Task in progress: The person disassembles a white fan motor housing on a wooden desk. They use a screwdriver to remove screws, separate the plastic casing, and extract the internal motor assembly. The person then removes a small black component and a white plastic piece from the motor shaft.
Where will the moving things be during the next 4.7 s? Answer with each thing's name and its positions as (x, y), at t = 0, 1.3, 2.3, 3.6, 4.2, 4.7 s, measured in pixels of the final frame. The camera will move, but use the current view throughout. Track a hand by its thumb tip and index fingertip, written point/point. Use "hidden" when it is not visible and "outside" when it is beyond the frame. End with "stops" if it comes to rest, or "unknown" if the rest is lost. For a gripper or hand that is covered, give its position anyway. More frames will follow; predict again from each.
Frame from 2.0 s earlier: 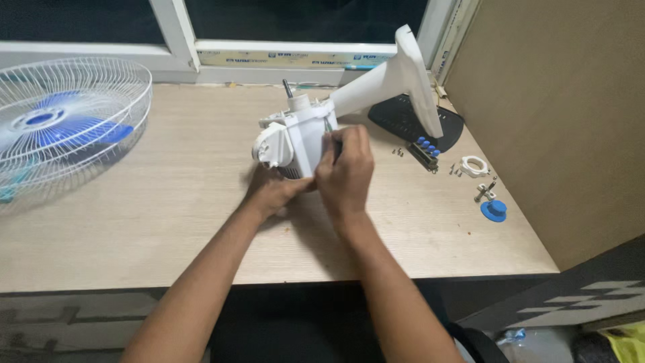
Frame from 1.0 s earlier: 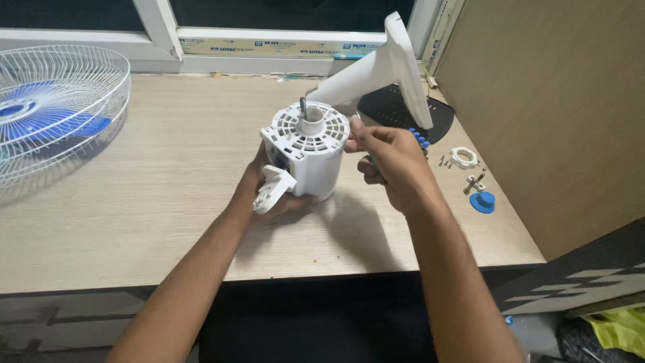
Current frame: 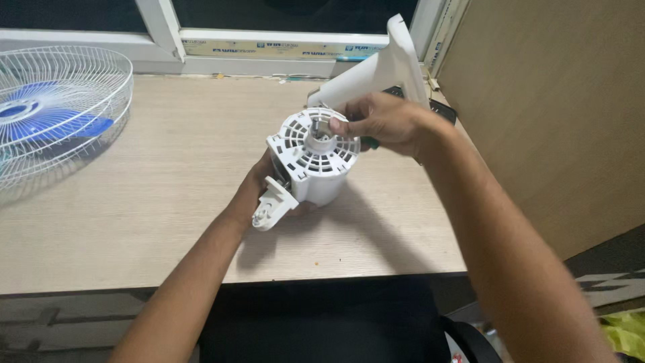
white cup-shaped motor housing: (319, 182) (319, 189) (321, 181) (326, 180) stops
white round slotted motor cover: (315, 143) (328, 146) (320, 137) (322, 141) (331, 140) (323, 138)
metal fan motor assembly with white neck bracket: (297, 171) (296, 173) (299, 171) (309, 179) (317, 184) (311, 183)
green-handled screwdriver: (365, 141) (352, 99) (371, 130) (382, 172) (345, 197) (341, 199)
left hand: (274, 144)/(306, 149) (278, 144)/(307, 148) (277, 146)/(307, 143) (275, 191)/(278, 118) (322, 181)/(323, 170) (315, 173)/(316, 166)
right hand: (330, 128)/(331, 133) (326, 153)/(323, 120) (341, 159)/(353, 147) (378, 154)/(362, 141) (330, 208)/(331, 196) (321, 209)/(319, 207)

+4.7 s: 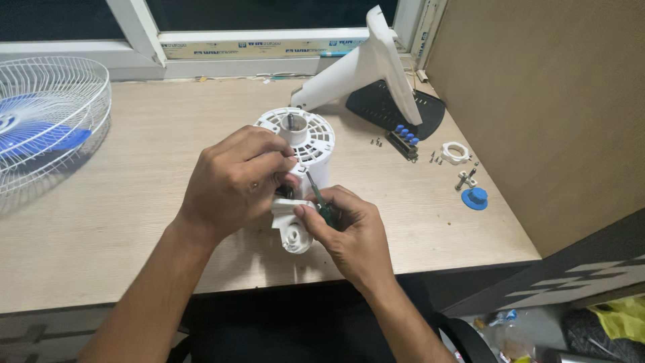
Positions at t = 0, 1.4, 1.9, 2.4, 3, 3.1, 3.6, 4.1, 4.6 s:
white cup-shaped motor housing: (308, 179) (306, 190) (306, 189) (308, 191) (307, 190) (309, 191) (302, 192) (297, 193) (302, 193)
white round slotted motor cover: (296, 137) (303, 152) (303, 151) (305, 154) (304, 150) (304, 150) (303, 148) (304, 138) (311, 136)
metal fan motor assembly with white neck bracket: (290, 185) (295, 185) (295, 186) (298, 190) (301, 192) (302, 193) (308, 192) (307, 184) (313, 178)
green-handled screwdriver: (319, 200) (343, 191) hidden hidden (356, 184) (368, 200) (357, 164) (332, 119) (339, 131)
left hand: (291, 174)/(290, 167) (293, 202)/(290, 125) (304, 206)/(290, 131) (307, 211)/(290, 130) (283, 198)/(284, 127) (279, 193)/(286, 127) (289, 197)/(276, 119) (324, 196)/(286, 124) (329, 187)/(288, 154)
right hand: (298, 211)/(298, 208) (333, 188)/(334, 187) (330, 188)/(330, 193) (343, 188)/(343, 188) (355, 180)/(349, 193) (365, 170)/(352, 172) (317, 185)/(338, 138) (282, 168)/(326, 102) (300, 167)/(311, 125)

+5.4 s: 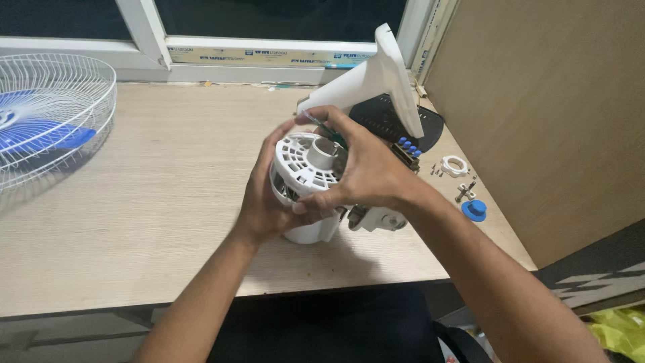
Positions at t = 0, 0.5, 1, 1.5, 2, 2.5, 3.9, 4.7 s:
white cup-shaped motor housing: (310, 207) (311, 196) (314, 196) (305, 192) (303, 189) (301, 191) (294, 178) (292, 177)
white round slotted motor cover: (310, 161) (454, 41) (363, 150) (358, 178) (355, 184) stops
metal fan motor assembly with white neck bracket: (314, 197) (313, 184) (317, 185) (308, 184) (301, 182) (301, 182) (304, 179) (315, 131)
green-handled screwdriver: (331, 133) (355, 134) (368, 135) (368, 157) (400, 178) hidden (398, 207) (398, 207)
left hand: (333, 214)/(298, 124) (328, 208)/(307, 143) (315, 209)/(299, 143) (277, 200)/(282, 137) (262, 175)/(274, 135) (263, 262)/(284, 141) (317, 233)/(279, 139) (309, 222)/(278, 132)
right hand: (307, 210)/(302, 120) (369, 86)/(359, 43) (347, 150)/(369, 141) (346, 181)/(373, 151) (399, 185)/(401, 172) (387, 155)/(386, 149) (297, 151)/(316, 155) (342, 46)/(333, 63)

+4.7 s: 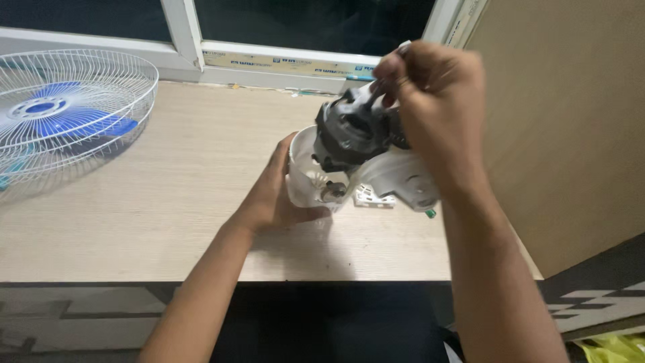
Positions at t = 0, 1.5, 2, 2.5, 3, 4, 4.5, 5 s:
white cup-shaped motor housing: (316, 176) (272, 119) (269, 117) (246, 116) (303, 104) stops
metal fan motor assembly with white neck bracket: (353, 131) (341, 171) (334, 172) (332, 176) (336, 174) (319, 176) stops
left hand: (332, 218)/(310, 132) (291, 157)/(234, 98) (296, 152)/(239, 99) (217, 98)/(205, 93) (193, 112)/(185, 118) (317, 168)/(310, 152) (308, 161)/(304, 151) (309, 164)/(304, 153)
right hand: (386, 56)/(376, 70) (351, 118)/(345, 125) (339, 127)/(338, 130) (346, 125)/(343, 131) (363, 120)/(354, 126) (324, 134)/(324, 133) (370, 165)/(366, 161) (334, 245)/(348, 202)

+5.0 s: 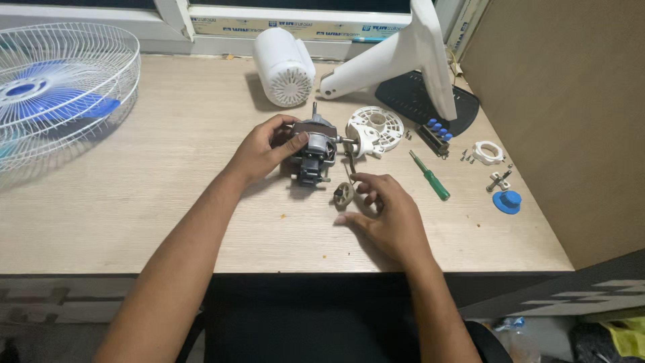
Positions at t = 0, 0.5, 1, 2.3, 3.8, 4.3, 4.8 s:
metal fan motor assembly with white neck bracket: (314, 149) (311, 152) (303, 150) (311, 152) (310, 150) (289, 159) (267, 168)
left hand: (305, 138)/(302, 127) (301, 135)/(302, 123) (292, 128)/(300, 118) (300, 135)/(300, 123) (298, 141)/(298, 112) (289, 168)/(257, 151) (284, 188)/(239, 180)
right hand: (334, 225)/(349, 179) (326, 200)/(331, 172) (315, 197)/(329, 172) (313, 193)/(333, 158) (314, 193)/(327, 165) (324, 179)/(317, 153) (302, 163)/(285, 142)

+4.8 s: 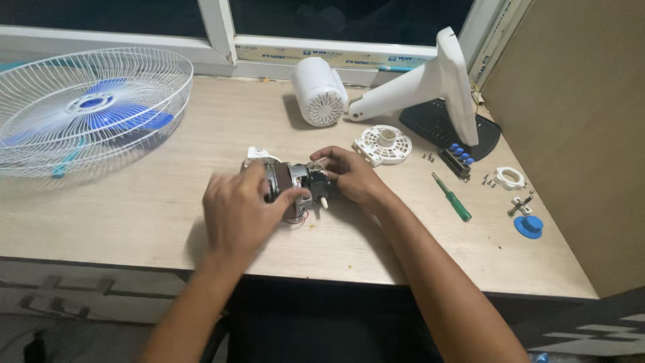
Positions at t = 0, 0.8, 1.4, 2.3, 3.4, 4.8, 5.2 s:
green-handled screwdriver: (453, 198) (453, 198) (418, 204) (354, 175) (353, 178) (346, 180) (344, 177)
left hand: (309, 202)/(269, 193) (318, 177)/(303, 157) (316, 133)/(287, 167) (309, 150)/(302, 155) stops
right hand: (326, 181)/(311, 160) (345, 171)/(352, 142) (420, 213)/(422, 210) (341, 170)/(340, 166) (338, 176)/(335, 168) (333, 175)/(334, 169) (333, 176)/(330, 167)

